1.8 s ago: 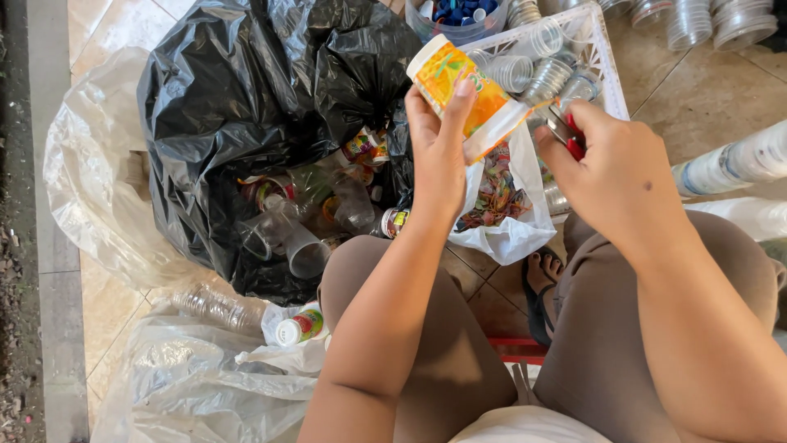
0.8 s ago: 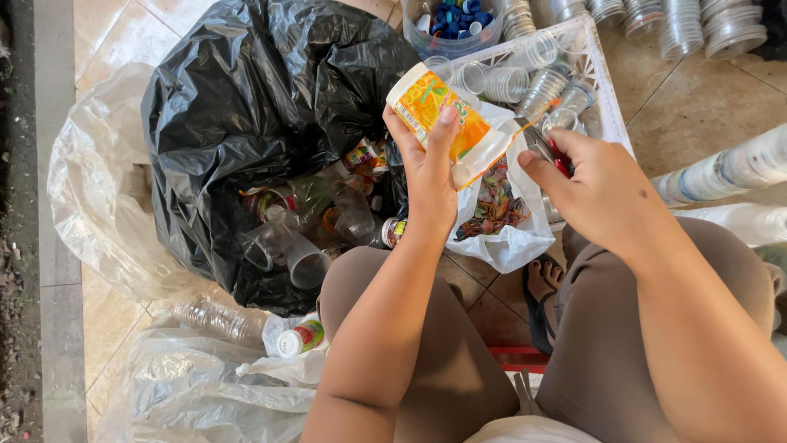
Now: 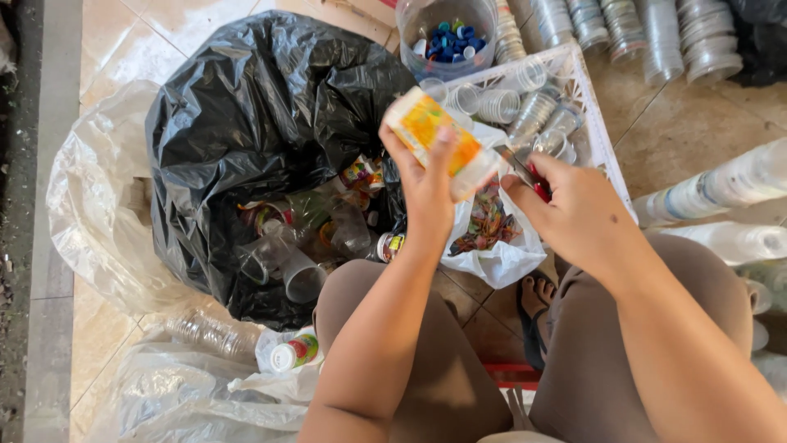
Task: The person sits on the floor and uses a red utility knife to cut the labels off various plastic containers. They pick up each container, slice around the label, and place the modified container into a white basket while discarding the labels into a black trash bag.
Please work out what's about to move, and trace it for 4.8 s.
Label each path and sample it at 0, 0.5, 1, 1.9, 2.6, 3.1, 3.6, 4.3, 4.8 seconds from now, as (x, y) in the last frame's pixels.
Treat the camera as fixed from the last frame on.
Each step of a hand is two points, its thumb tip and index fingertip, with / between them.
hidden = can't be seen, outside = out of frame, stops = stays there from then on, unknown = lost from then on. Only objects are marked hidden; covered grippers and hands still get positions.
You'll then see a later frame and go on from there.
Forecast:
orange-labeled plastic cup: (443, 144) (452, 142) (449, 139) (441, 131) (439, 136) (438, 135) (443, 141) (428, 137) (433, 136)
red utility knife: (535, 182) (528, 177) (527, 173) (528, 169) (529, 178) (523, 176) (517, 178) (549, 166) (521, 174)
left hand: (444, 138)/(410, 108) (459, 133)/(412, 105) (447, 121)/(411, 112) (452, 126)/(423, 117) (467, 147)/(425, 104) (458, 137)/(424, 110) (460, 137)/(424, 123) (434, 129)/(405, 115) (460, 150)/(401, 104)
right hand: (511, 186)/(539, 204) (511, 183)/(534, 186) (515, 175)/(541, 187) (505, 174)/(531, 196) (508, 182)/(538, 205) (503, 176)/(532, 197) (498, 182)/(525, 200) (523, 166)/(550, 184) (500, 179)/(527, 203)

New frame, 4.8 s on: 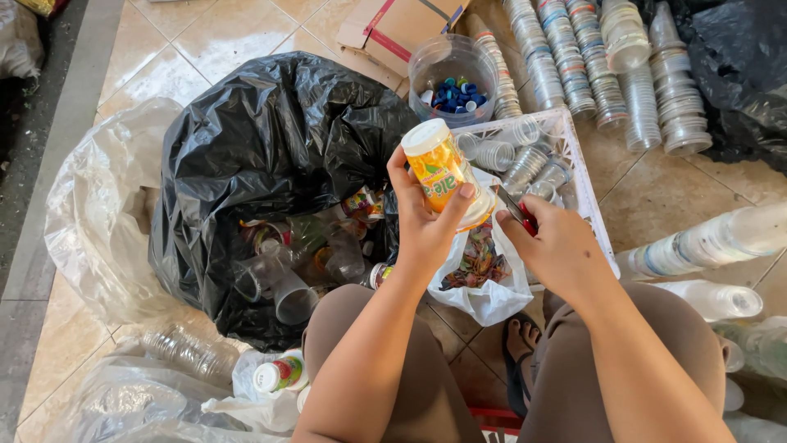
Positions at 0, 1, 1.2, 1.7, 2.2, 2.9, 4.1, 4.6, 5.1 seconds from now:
orange-labeled plastic cup: (445, 175) (445, 174) (446, 174) (437, 166) (446, 176) (441, 177) (444, 180) (432, 173) (488, 200)
red utility knife: (523, 217) (516, 217) (517, 214) (517, 210) (514, 211) (521, 214) (510, 215) (510, 218) (565, 194)
left hand: (470, 189)/(417, 143) (455, 173)/(416, 151) (457, 173)/(414, 154) (438, 169)/(388, 155) (441, 178)/(387, 162) (434, 163)/(407, 155) (421, 158)/(399, 165) (414, 154)/(388, 165) (504, 212)/(466, 176)
right hand: (503, 219)/(527, 244) (495, 216)/(523, 239) (503, 214)/(527, 231) (506, 212)/(530, 222) (503, 213)/(526, 219) (500, 216)/(523, 237) (506, 222)/(521, 222) (499, 220)/(518, 223) (541, 199)/(553, 211)

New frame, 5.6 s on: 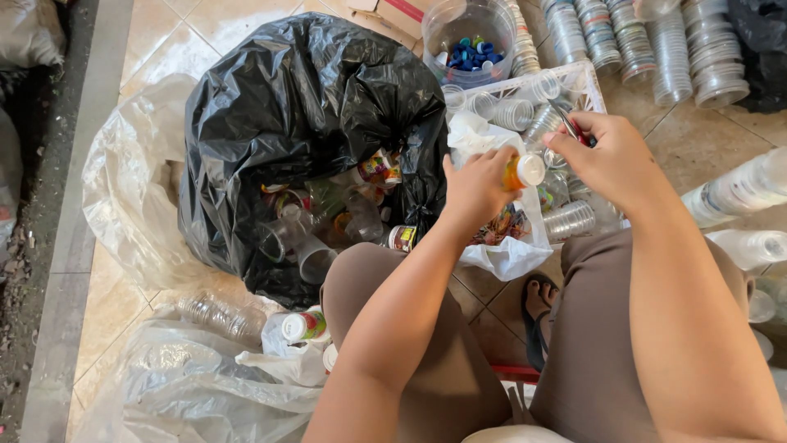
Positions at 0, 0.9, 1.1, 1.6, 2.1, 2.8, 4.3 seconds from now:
orange-labeled plastic cup: (509, 172) (467, 140) (441, 130) (363, 124) (414, 130) (455, 137) (317, 327)
red utility knife: (577, 133) (581, 190) (570, 188) (581, 161) (533, 154) (546, 182) (561, 184)
thin orange plastic strip: hidden (520, 157) (530, 162) (549, 142) hidden hidden hidden
left hand: (521, 195)/(513, 159) (473, 141)/(461, 125) (442, 127)/(434, 120) (350, 117)/(351, 115) (430, 123)/(412, 108) (478, 141)/(448, 115) (337, 318)/(304, 319)
right hand: (551, 138)/(562, 156) (532, 158)/(524, 162) (523, 178)/(536, 181) (558, 116)/(557, 136) (503, 166)/(514, 160) (507, 171)/(504, 170) (531, 167)/(524, 158)

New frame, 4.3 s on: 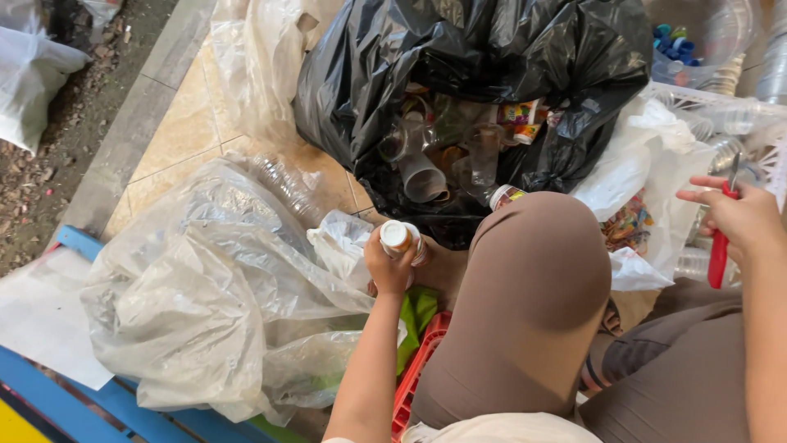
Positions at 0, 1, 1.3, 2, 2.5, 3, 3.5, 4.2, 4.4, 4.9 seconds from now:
orange-labeled plastic cup: (398, 240) (413, 210) stops
red utility knife: (723, 228) outside outside outside (734, 236) (744, 248) (740, 260) (741, 252) (741, 247) (736, 249)
purple-labeled plastic cup: (519, 119) (515, 141) (519, 127) (720, 122) (725, 111) (712, 91) (736, 88) (718, 83) stops
left hand: (416, 242)/(388, 227) (500, 136)/(495, 136) (521, 129)/(516, 126) (684, 76)/(702, 101) (698, 96)/(717, 99) (706, 95)/(691, 82) (716, 106)/(715, 83) (726, 83)/(701, 49) (726, 84)/(700, 46) (735, 95)/(706, 43)
right hand: (700, 196)/(695, 184) outside outside (773, 166)/(769, 145) (756, 178)/(734, 183) (745, 183)/(721, 198) (739, 191)/(712, 207) (744, 189)/(715, 199) (739, 185)/(713, 199) (731, 188)/(703, 200)

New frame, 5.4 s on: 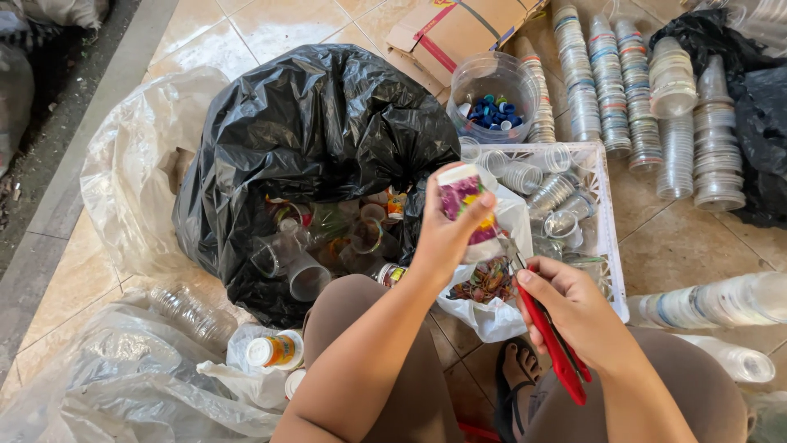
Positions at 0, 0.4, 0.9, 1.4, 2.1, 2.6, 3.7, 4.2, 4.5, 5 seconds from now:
red utility knife: (547, 326) (541, 322) (556, 323) (559, 325) (553, 320) (544, 315) (555, 318) (546, 314) stops
left hand: (489, 203)/(464, 169) (481, 187)/(453, 170) (474, 191)/(455, 175) (477, 183)/(456, 157) (501, 201)/(475, 156) (492, 193)/(465, 161) (475, 185)/(448, 158) (472, 185)/(448, 155) (479, 189)/(458, 165) (476, 184)/(456, 165)
right hand: (526, 275)/(517, 286) (519, 274)/(508, 282) (534, 267)/(524, 282) (543, 266)/(533, 276) (529, 270)/(521, 281) (527, 270)/(513, 278) (535, 261)/(528, 277) (527, 266)/(518, 276) stops

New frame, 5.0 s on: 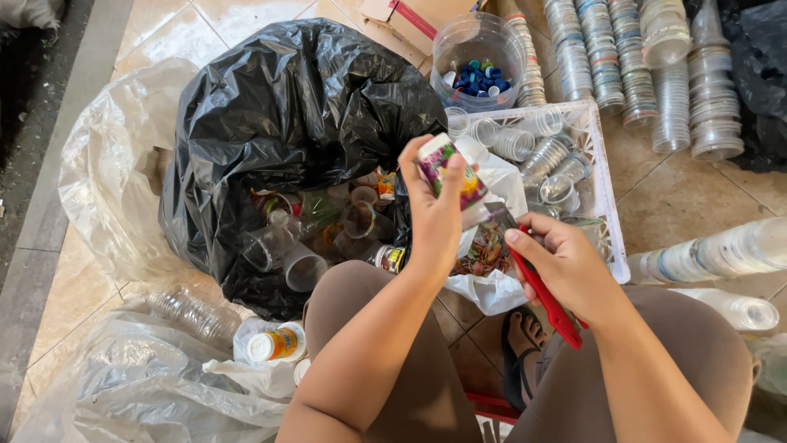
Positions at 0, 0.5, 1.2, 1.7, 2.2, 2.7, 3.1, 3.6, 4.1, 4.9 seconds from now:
red utility knife: (540, 279) (558, 282) (553, 281) (544, 279) (547, 280) (552, 277) (546, 279) (544, 278) (546, 277) (554, 281)
left hand: (454, 158)/(432, 140) (462, 163)/(434, 147) (443, 157)/(426, 121) (454, 163)/(432, 123) (453, 157)/(432, 121) (442, 151)/(421, 116) (463, 159)/(442, 121) (460, 157)/(437, 125) (456, 168)/(424, 128) (473, 165)/(423, 144)
right hand: (515, 234)/(507, 243) (528, 231)/(518, 244) (524, 229)/(514, 242) (520, 232)/(510, 244) (522, 230)/(512, 245) (529, 225)/(518, 239) (518, 231)/(511, 246) (519, 229)/(511, 243) (520, 230)/(514, 244) (525, 226)/(519, 242)

